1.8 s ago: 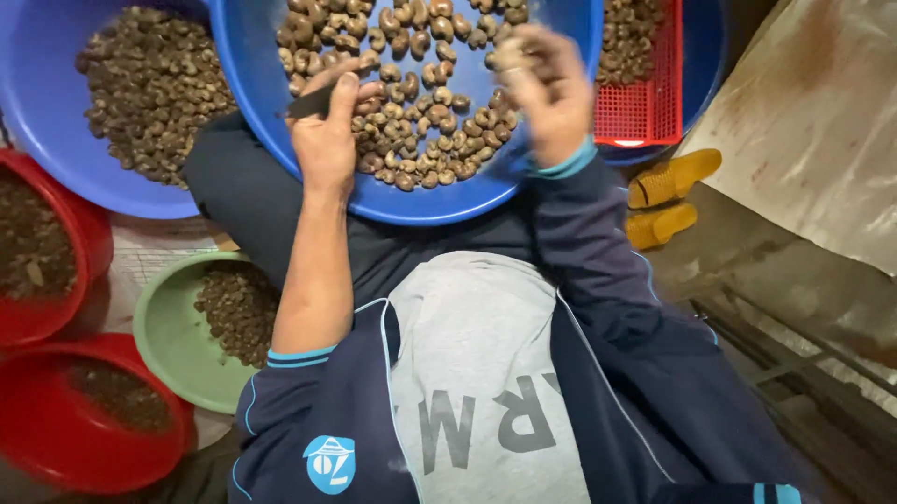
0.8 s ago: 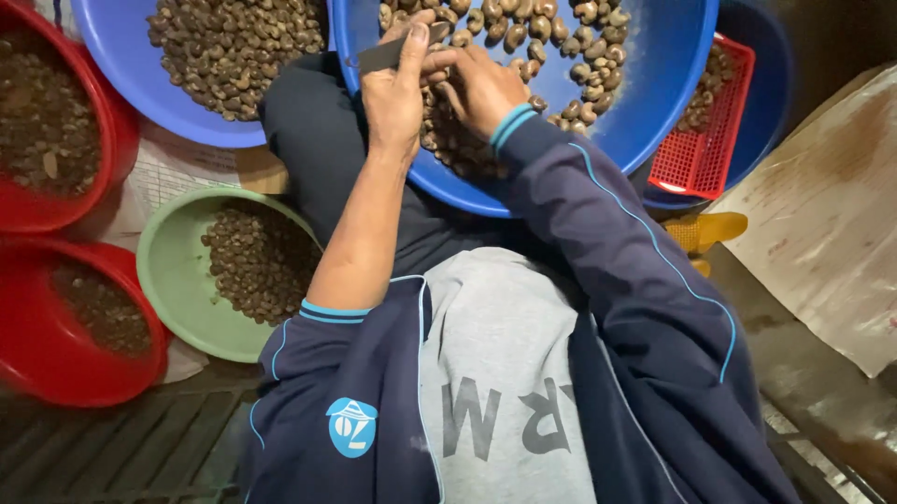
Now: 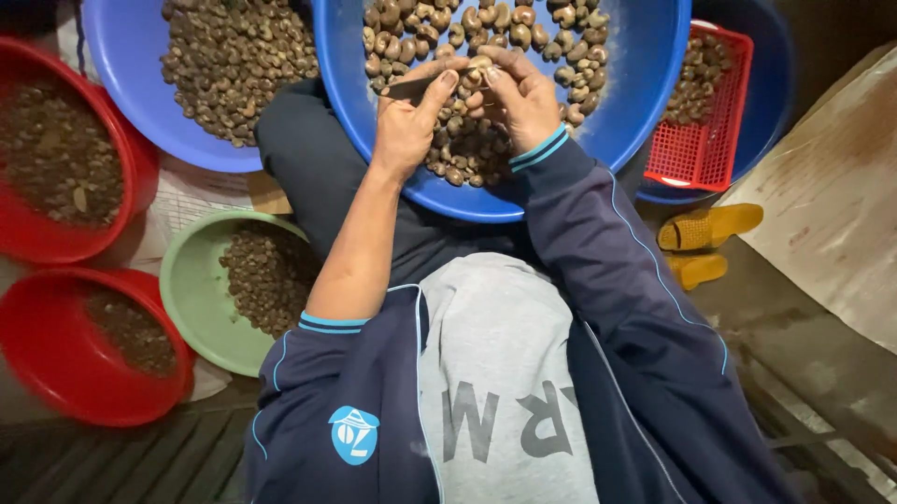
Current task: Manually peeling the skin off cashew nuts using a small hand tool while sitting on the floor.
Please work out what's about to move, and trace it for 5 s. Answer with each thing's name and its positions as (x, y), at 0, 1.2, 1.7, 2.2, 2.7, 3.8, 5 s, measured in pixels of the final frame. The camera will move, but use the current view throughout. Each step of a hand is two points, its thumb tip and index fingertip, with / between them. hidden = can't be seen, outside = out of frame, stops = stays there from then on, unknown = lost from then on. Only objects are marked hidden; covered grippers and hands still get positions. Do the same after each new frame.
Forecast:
small dark peeling knife: (415, 87) (417, 93) (415, 94) (401, 89) (340, 69) (386, 84) (423, 106)
cashew nut: (479, 66) (478, 91) (476, 88) (505, 80) hidden hidden hidden
cashew nut: hidden hidden hidden hidden hidden (458, 83) (477, 91)
left hand: (453, 80)/(463, 64) (459, 91)/(467, 73) (458, 88)/(466, 73) (444, 78)/(450, 60) (372, 53)/(380, 32) (421, 72)/(429, 51) (467, 101)/(478, 87)
right hand: (493, 73)/(485, 50) (477, 100)/(469, 59) (468, 100)/(473, 68) (501, 101)/(505, 64) (730, 108)/(770, 84) (466, 93)/(472, 76) (477, 107)/(481, 69)

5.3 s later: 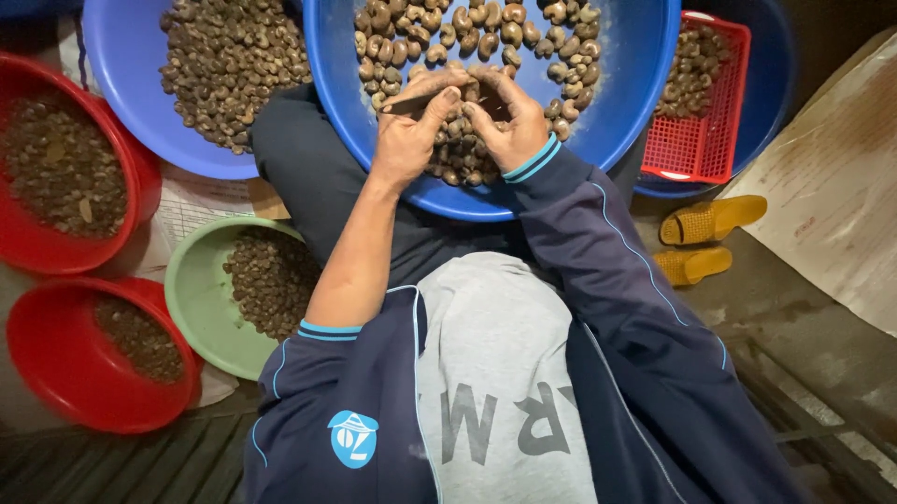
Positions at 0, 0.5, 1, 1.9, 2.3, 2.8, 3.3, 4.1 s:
small dark peeling knife: (413, 102) (410, 100) (410, 102) (378, 88) (320, 78) (305, 85) (319, 74) (377, 98)
cashew nut: (471, 92) (471, 88) (477, 85) (619, 62) hidden hidden hidden hidden
left hand: (457, 96)/(466, 80) (454, 95)/(464, 79) (456, 96)/(464, 79) (413, 74)/(420, 57) (357, 59)/(364, 42) (328, 55)/(330, 33) (346, 47)/(350, 30) (421, 84)/(430, 71)
right hand: (469, 108)/(474, 72) (474, 105)/(479, 71) (486, 98)/(479, 74) (605, 79)/(628, 51) (728, 90)/(764, 63) (396, 78)/(375, 32) (401, 97)/(389, 75) (437, 91)/(440, 70)

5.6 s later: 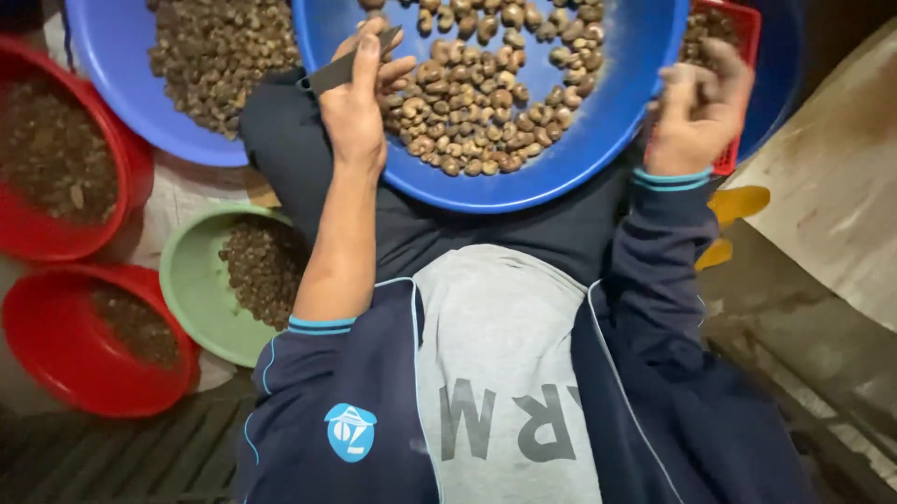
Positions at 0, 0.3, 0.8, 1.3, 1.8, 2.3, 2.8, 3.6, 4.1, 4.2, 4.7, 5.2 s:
small dark peeling knife: (339, 71) (343, 72) (361, 74) (393, 92) (388, 92) (384, 88) (384, 86) (389, 89) stops
cashew nut: hidden hidden hidden (463, 61) (456, 68) (452, 70) (453, 73) (455, 77) stops
left hand: (368, 51)/(374, 25) (370, 54)/(377, 31) (394, 59)/(403, 37) (437, 84)/(447, 66) (433, 78)/(441, 59) (433, 79)/(441, 62) (430, 78)/(436, 60) (435, 80)/(444, 65) (437, 82)/(443, 64) (438, 81)/(447, 66) (439, 79)/(448, 62) (445, 88)/(455, 75)
right hand: (682, 72)/(715, 47) (444, 84)/(431, 48) (444, 90)/(442, 61) (478, 58)/(463, 47) (456, 86)/(461, 51) (452, 87)/(461, 57) (448, 91)/(459, 61) (447, 94)/(460, 66) (449, 91)/(462, 64) stops

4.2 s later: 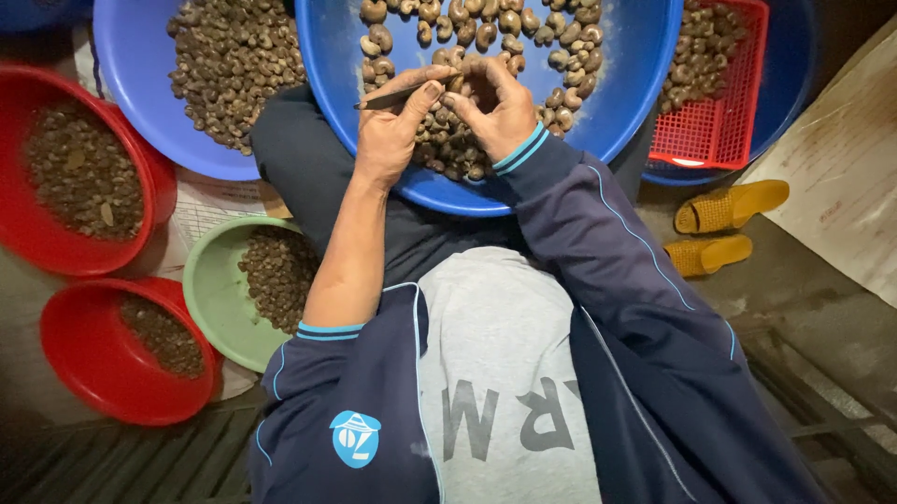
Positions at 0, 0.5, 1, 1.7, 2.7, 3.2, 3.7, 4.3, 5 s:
small dark peeling knife: (391, 99) (391, 99) (395, 103) (394, 102) (346, 81) (338, 86) (378, 92) (381, 98) (375, 94)
left hand: (438, 89)/(446, 74) (438, 87)/(446, 70) (444, 96)/(454, 83) (442, 95)/(447, 78) (378, 67)/(391, 55) (370, 66)/(371, 40) (416, 80)/(424, 58) (424, 88)/(434, 72) (419, 83)/(425, 64)
right hand: (450, 99)/(461, 72) (454, 96)/(466, 65) (456, 96)/(465, 67) (460, 94)/(468, 76) (512, 69)/(513, 44) (416, 89)/(397, 92) (458, 84)/(454, 47) (450, 95)/(455, 55) (448, 95)/(453, 56)

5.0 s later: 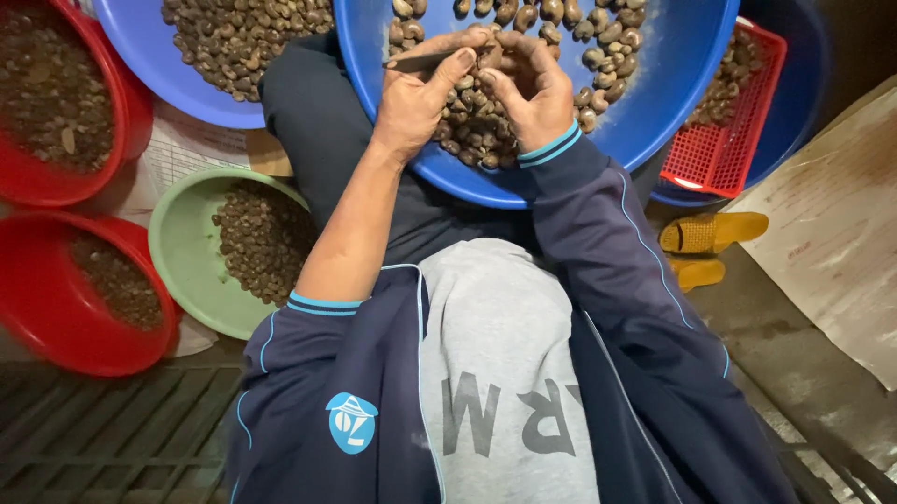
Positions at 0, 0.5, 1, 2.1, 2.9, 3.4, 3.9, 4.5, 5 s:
small dark peeling knife: (421, 62) (424, 64) (427, 67) (428, 61) (399, 47) (402, 46) (402, 44) (439, 50) (437, 58)
cashew nut: (489, 57) (489, 62) (494, 61) (500, 61) (744, 72) hidden hidden hidden hidden
left hand: (471, 58)/(479, 39) (469, 60)/(479, 44) (474, 64)/(485, 42) (475, 59)/(483, 42) (441, 37)/(449, 25) (442, 32)/(448, 18) (441, 40)/(447, 15) (470, 54)/(480, 45) (478, 65)/(491, 55)
right hand: (487, 78)/(501, 37) (487, 81)/(497, 45) (512, 67)/(492, 51) (516, 62)/(492, 52) (751, 87)/(753, 74) (714, 62)/(725, 37) (480, 104)/(476, 85) (505, 57)/(495, 38) (504, 72)/(517, 46)

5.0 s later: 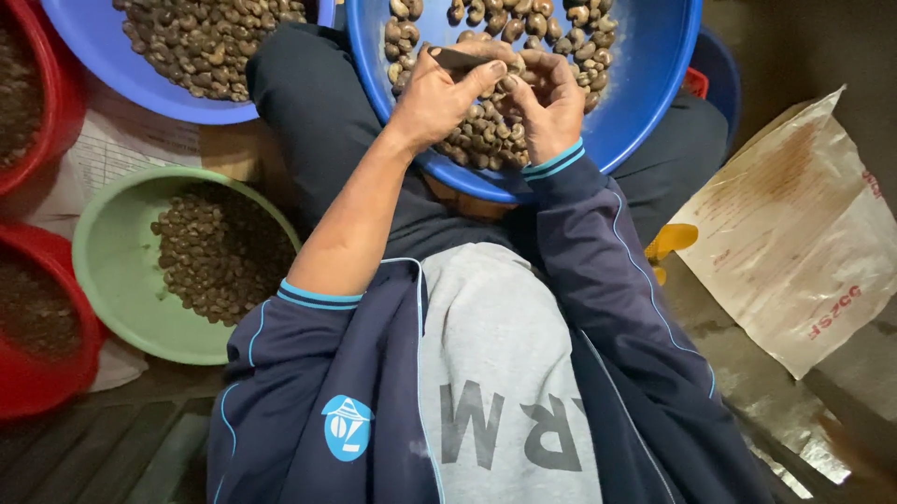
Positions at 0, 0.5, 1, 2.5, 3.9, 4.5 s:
small dark peeling knife: (461, 59) (440, 61) (431, 60) (470, 59) stops
cashew nut: (513, 66) (508, 66) (737, 112) hidden hidden hidden
left hand: (501, 68)/(513, 60) (481, 63)/(489, 50) (468, 54)/(475, 55) (507, 58)/(511, 46) (511, 62)/(519, 49) (514, 62)/(523, 46)
right hand: (512, 82)/(525, 58) (508, 87)/(517, 61) (730, 121)/(769, 114) (517, 86)/(528, 75) (514, 87)/(528, 53) (521, 83)/(530, 45)

